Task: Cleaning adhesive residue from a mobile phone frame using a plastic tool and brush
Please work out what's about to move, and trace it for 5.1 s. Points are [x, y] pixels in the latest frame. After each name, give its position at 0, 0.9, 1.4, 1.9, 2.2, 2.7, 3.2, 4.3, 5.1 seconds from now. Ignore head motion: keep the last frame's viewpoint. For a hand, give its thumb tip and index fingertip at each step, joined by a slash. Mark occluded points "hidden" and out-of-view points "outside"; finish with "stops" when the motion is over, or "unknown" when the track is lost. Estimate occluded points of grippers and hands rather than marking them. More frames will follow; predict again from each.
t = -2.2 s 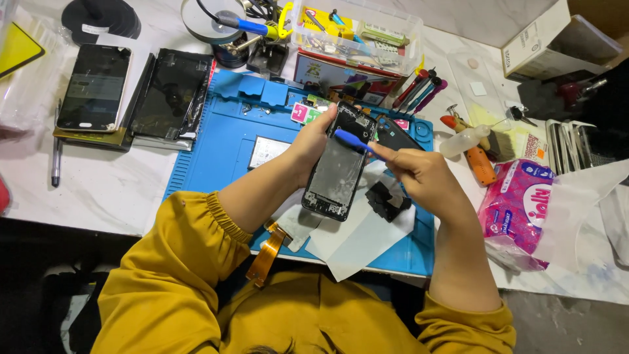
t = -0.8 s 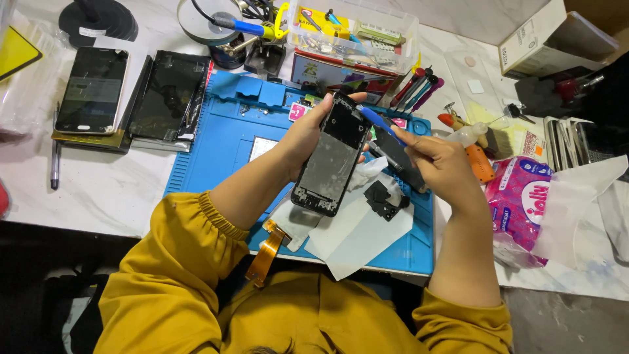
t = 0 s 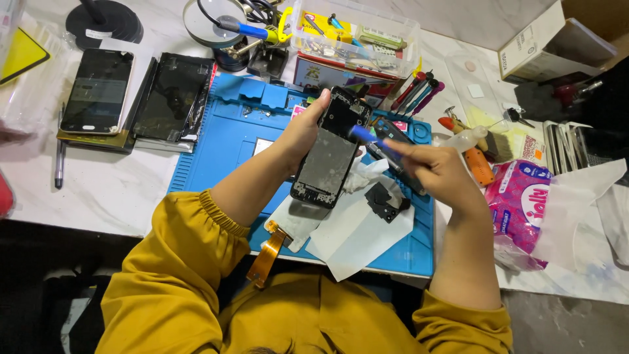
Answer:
black phone frame with grey metal plate: [331, 148] [329, 144] [321, 133] [327, 140] [328, 142] [328, 145] [327, 145] [316, 125] [320, 125]
blue plastic brush: [380, 146] [389, 132] [365, 165] [378, 144] [386, 131] [379, 146] [371, 153] [359, 177] [348, 186]
left hand: [327, 95]/[351, 111] [317, 87]/[353, 112] [306, 79]/[340, 100] [325, 88]/[337, 99] [326, 94]/[339, 105] [334, 95]/[349, 109] [334, 95]/[354, 103] [301, 71]/[337, 84] [293, 73]/[336, 87]
right hand: [409, 163]/[387, 146] [409, 150]/[391, 131] [396, 176]/[373, 164] [404, 159]/[381, 148] [408, 148]/[390, 130] [406, 163]/[385, 149] [399, 170]/[379, 155] [390, 186]/[367, 178] [375, 190]/[351, 181]

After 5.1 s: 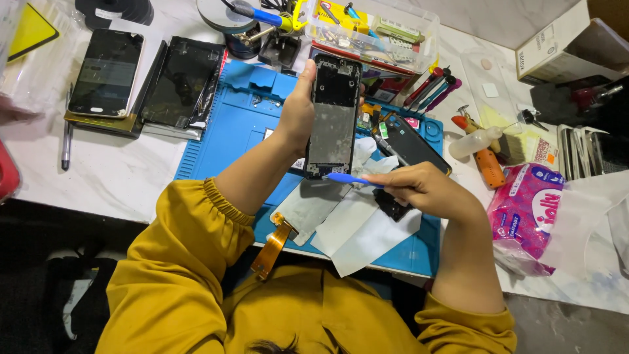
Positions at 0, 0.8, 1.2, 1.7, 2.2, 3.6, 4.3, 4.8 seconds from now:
black phone frame with grey metal plate: [333, 118] [345, 143] [349, 152] [351, 165] [351, 164] [345, 155] [342, 139] [344, 155]
blue plastic brush: [358, 181] [355, 161] [366, 150] [390, 126] [388, 123] [391, 122] [410, 115] [389, 122]
left hand: [309, 62]/[352, 79] [338, 89]/[371, 111] [349, 97]/[376, 98] [358, 106]/[389, 108] [356, 107]/[388, 109] [349, 93]/[385, 110] [336, 79]/[380, 81] [346, 95]/[386, 102]
right hand: [385, 187]/[361, 177] [385, 170]/[358, 156] [398, 164]/[372, 149] [411, 151]/[390, 129] [411, 145]/[396, 123] [404, 144]/[391, 123] [427, 141]/[416, 120] [411, 146]/[398, 126]

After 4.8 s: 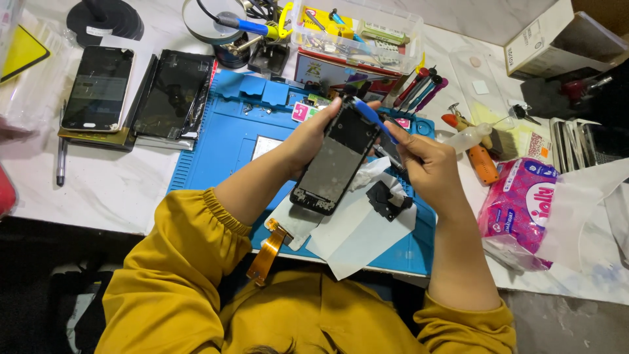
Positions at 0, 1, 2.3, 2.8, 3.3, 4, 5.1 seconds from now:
black phone frame with grey metal plate: [336, 157] [325, 130] [321, 126] [322, 127] [322, 129] [326, 131] [333, 141]
blue plastic brush: [379, 123] [360, 163] [372, 143] [368, 143] [354, 167] [347, 175] [344, 157]
left hand: [335, 98]/[375, 103] [311, 77]/[346, 79] [310, 72]/[345, 78] [306, 71]/[341, 85] [309, 76]/[339, 90] [313, 78]/[346, 95] [324, 87]/[357, 103]
right hand: [402, 145]/[388, 127] [396, 172]/[369, 162] [402, 165]/[376, 147] [395, 165]/[369, 149] [390, 174]/[359, 163] [381, 180]/[354, 170] [370, 171]/[346, 158]

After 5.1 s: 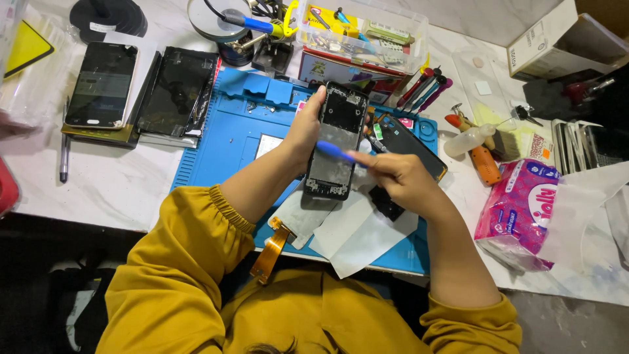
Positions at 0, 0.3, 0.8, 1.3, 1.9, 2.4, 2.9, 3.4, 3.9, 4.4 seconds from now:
black phone frame with grey metal plate: [336, 142] [334, 135] [328, 119] [329, 119] [305, 103] [280, 91] [286, 92] [323, 117] [325, 120] [308, 104]
blue plastic brush: [347, 157] [347, 164] [340, 181] [344, 177] [346, 160] [348, 137] [337, 151] [364, 127] [365, 138] [357, 154]
left hand: [328, 87]/[361, 104] [312, 81]/[341, 93] [301, 71]/[347, 81] [304, 71]/[347, 84] [260, 68]/[313, 63] [226, 72]/[275, 47] [235, 71]/[287, 51] [285, 76]/[333, 75] [294, 72]/[342, 77] [271, 58]/[324, 61]
right hand: [372, 172]/[349, 158] [373, 178]/[346, 163] [369, 182]/[352, 179] [371, 181]/[355, 174] [369, 168]/[361, 175] [360, 158]/[356, 167] [357, 166]/[357, 179] [377, 147]/[369, 147] [386, 154]/[377, 158] [377, 167]/[371, 178]

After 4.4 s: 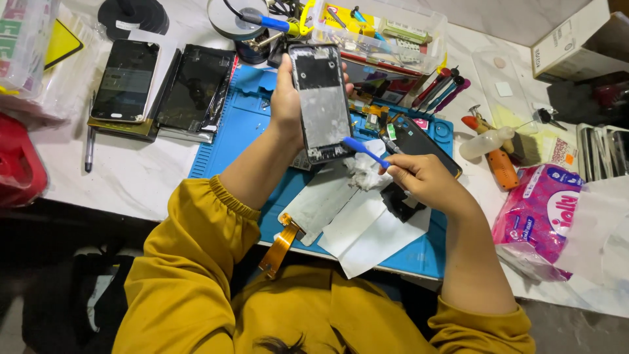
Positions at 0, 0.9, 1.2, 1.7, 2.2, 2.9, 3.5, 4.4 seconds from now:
black phone frame with grey metal plate: [321, 102] [343, 129] [358, 150] [361, 156] [359, 157] [350, 136] stops
blue plastic brush: [370, 154] [355, 154] [369, 138] [381, 127] [384, 124] [410, 112] [415, 106] [396, 116]
left hand: [286, 57]/[339, 60] [318, 84]/[349, 68] [345, 101]/[377, 92] [358, 105]/[389, 102] [363, 107]/[388, 102] [344, 82]/[374, 73] [333, 81]/[375, 78] [335, 80]/[374, 83]
right hand: [389, 168]/[383, 179] [376, 167]/[366, 165] [386, 152]/[380, 154] [398, 145]/[391, 148] [400, 142]/[395, 140] [425, 133]/[420, 129] [427, 132]/[414, 127] [411, 138]/[401, 135]

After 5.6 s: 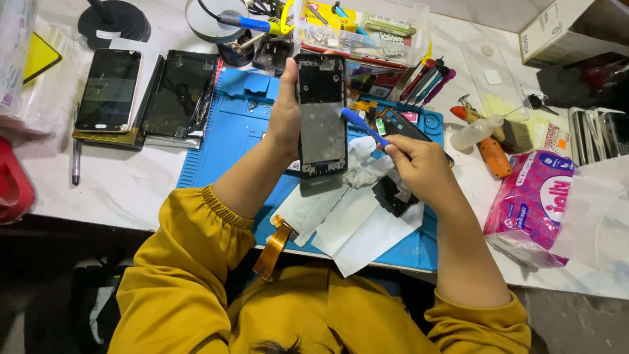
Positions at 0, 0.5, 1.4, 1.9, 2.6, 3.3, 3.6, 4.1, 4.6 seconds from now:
black phone frame with grey metal plate: [321, 115] [308, 106] [281, 89] [277, 87] [279, 85] [332, 130] [343, 156] [337, 150] [340, 156]
blue plastic brush: [368, 129] [361, 153] [350, 148] [350, 138] [354, 134] [335, 163] [364, 131] [353, 144] [360, 138]
left hand: [288, 61]/[342, 66] [269, 53]/[324, 56] [229, 54]/[283, 46] [220, 61]/[274, 44] [218, 67]/[240, 54] [312, 78]/[349, 70] [340, 102]/[375, 106] [329, 91]/[370, 98] [342, 100]/[375, 106]
right hand: [388, 147]/[379, 145] [385, 167]/[376, 177] [371, 165]/[362, 176] [367, 156]/[370, 172] [373, 157]/[362, 162] [358, 167]/[349, 164] [385, 144]/[382, 141] [376, 155]/[370, 151] [379, 155]/[372, 153]

